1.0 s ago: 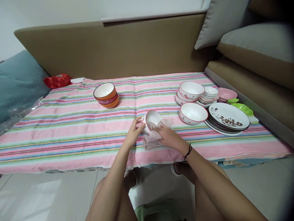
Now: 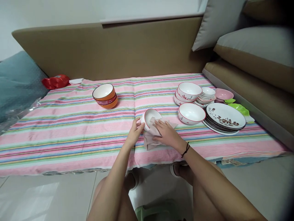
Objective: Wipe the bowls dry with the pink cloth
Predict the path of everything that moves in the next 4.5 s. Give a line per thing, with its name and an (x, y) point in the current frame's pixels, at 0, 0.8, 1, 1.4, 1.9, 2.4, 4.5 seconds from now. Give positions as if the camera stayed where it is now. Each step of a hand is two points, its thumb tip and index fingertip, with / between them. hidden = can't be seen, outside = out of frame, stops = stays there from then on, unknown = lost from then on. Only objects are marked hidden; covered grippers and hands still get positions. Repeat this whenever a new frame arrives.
white bowl with red floral pattern: (152, 120) (154, 120) (153, 120) (152, 121) (153, 119) (147, 124) (146, 115)
pink cloth: (153, 135) (153, 133) (152, 134) (153, 135) (152, 135) (154, 133) (155, 127)
left hand: (145, 122)/(142, 118) (148, 124)/(144, 114) (147, 122)/(142, 114) (147, 121)/(144, 117) (148, 121)/(144, 116) (138, 115)/(144, 122) (145, 115)/(151, 112)
right hand: (153, 136)/(152, 124) (150, 137)/(151, 127) (150, 135)/(150, 134) (152, 138)/(152, 127) (154, 135)/(151, 133) (155, 136)/(154, 134) (159, 113)/(158, 106)

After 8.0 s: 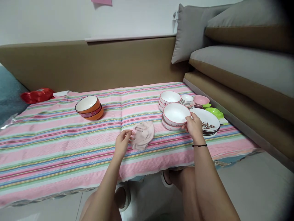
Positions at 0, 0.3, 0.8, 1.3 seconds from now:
left hand: (132, 131)/(133, 132) (133, 132)/(133, 133) (135, 133)/(136, 133) (144, 136)/(141, 136)
right hand: (186, 118)/(184, 113) (185, 118)/(183, 114) (185, 121)/(181, 120) (173, 115)/(169, 110)

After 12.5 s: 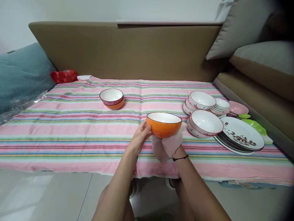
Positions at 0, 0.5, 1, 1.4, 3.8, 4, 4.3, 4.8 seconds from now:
pink cloth: hidden (164, 130) (164, 130) (165, 131) hidden hidden (167, 133) (166, 137)
orange bowl with white inside: (164, 124) (154, 120) (163, 123) (154, 119) (161, 123) (158, 121) stops
left hand: (151, 124)/(152, 118) (151, 122)/(148, 117) (153, 126)/(155, 119) (153, 124)/(148, 116) (160, 132)/(155, 118) (160, 131)/(150, 115) (159, 133)/(146, 114) (157, 131)/(145, 114)

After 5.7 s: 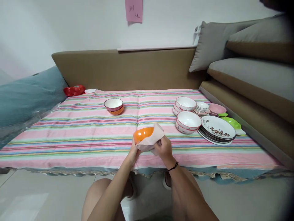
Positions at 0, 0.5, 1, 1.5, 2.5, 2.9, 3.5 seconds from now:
pink cloth: (153, 138) (152, 143) (153, 138) (142, 135) (151, 142) (146, 141) (146, 141)
orange bowl with white inside: (144, 135) (143, 141) (146, 138) (138, 134) (143, 140) (139, 141) (140, 139)
left hand: (142, 140)/(140, 133) (147, 146)/(140, 136) (143, 137)/(143, 138) (138, 135)/(140, 133) (135, 143)/(139, 140) (139, 141)/(139, 139) (140, 141)/(139, 138)
right hand: (156, 140)/(155, 141) (158, 143)/(152, 142) (157, 132)/(156, 125) (142, 138)/(142, 131) (156, 132)/(152, 129) (149, 135)/(148, 129) (152, 135)/(150, 129)

